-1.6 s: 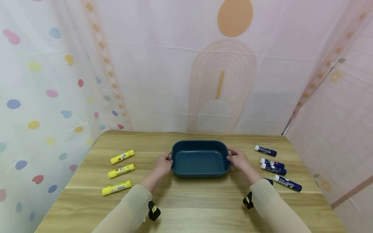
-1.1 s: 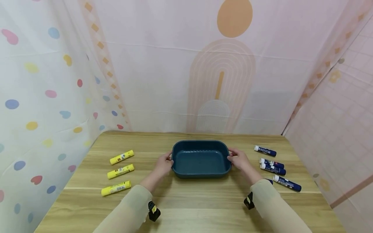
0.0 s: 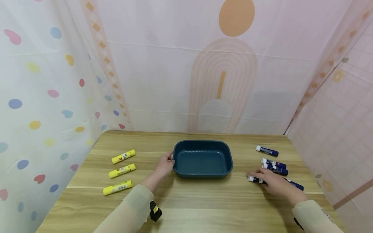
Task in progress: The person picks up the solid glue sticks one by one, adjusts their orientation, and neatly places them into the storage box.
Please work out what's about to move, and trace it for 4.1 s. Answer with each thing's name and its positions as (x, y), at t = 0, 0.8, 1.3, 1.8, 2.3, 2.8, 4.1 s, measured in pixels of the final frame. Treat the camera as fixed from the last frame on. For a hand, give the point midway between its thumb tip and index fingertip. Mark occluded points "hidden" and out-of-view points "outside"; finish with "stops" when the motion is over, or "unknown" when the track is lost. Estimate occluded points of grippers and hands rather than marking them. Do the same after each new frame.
blue glue stick with white end: (261, 181) (253, 165) (232, 156) (202, 157) (189, 161) (182, 161) (180, 162)
right hand: (245, 177) (239, 160) (222, 148) (192, 150) (179, 154) (173, 154) (196, 152)

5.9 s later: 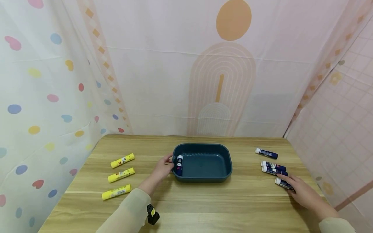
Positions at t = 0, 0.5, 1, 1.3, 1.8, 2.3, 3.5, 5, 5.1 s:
blue glue stick with white end: (288, 186) (287, 185) (280, 176) (272, 173) (259, 168) (237, 161) (195, 164) (185, 166) (185, 166)
right hand: (272, 182) (271, 180) (265, 170) (258, 166) (247, 161) (226, 153) (185, 157) stops

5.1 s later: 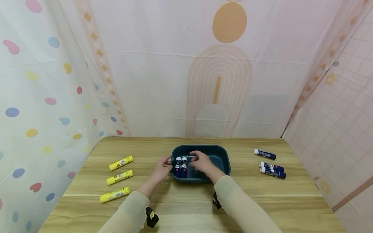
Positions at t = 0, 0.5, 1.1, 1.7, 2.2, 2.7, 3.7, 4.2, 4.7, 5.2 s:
blue glue stick with white end: (273, 172) (273, 172) (273, 172) (273, 172) (272, 172) (272, 174) (264, 170) (257, 168) (248, 164) (230, 160)
right hand: (182, 158) (194, 156) (224, 159) (250, 168) (256, 170) (258, 171) (249, 165) (244, 161) (237, 156) (220, 152)

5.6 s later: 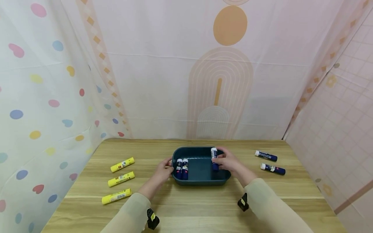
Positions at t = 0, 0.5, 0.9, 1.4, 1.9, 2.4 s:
blue glue stick with white end: (215, 159) (202, 165) (196, 168) (190, 169) stops
right hand: (205, 153) (192, 158) (186, 162) (183, 162) (184, 158) (199, 154)

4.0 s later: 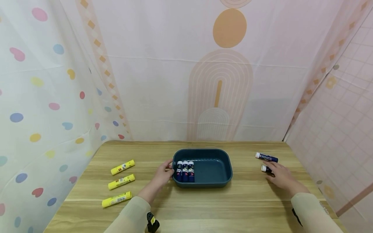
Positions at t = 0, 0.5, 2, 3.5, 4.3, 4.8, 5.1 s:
blue glue stick with white end: (272, 171) (272, 171) (256, 166) (205, 166) (197, 171) stops
right hand: (255, 168) (260, 167) (244, 159) (195, 160) (187, 164) stops

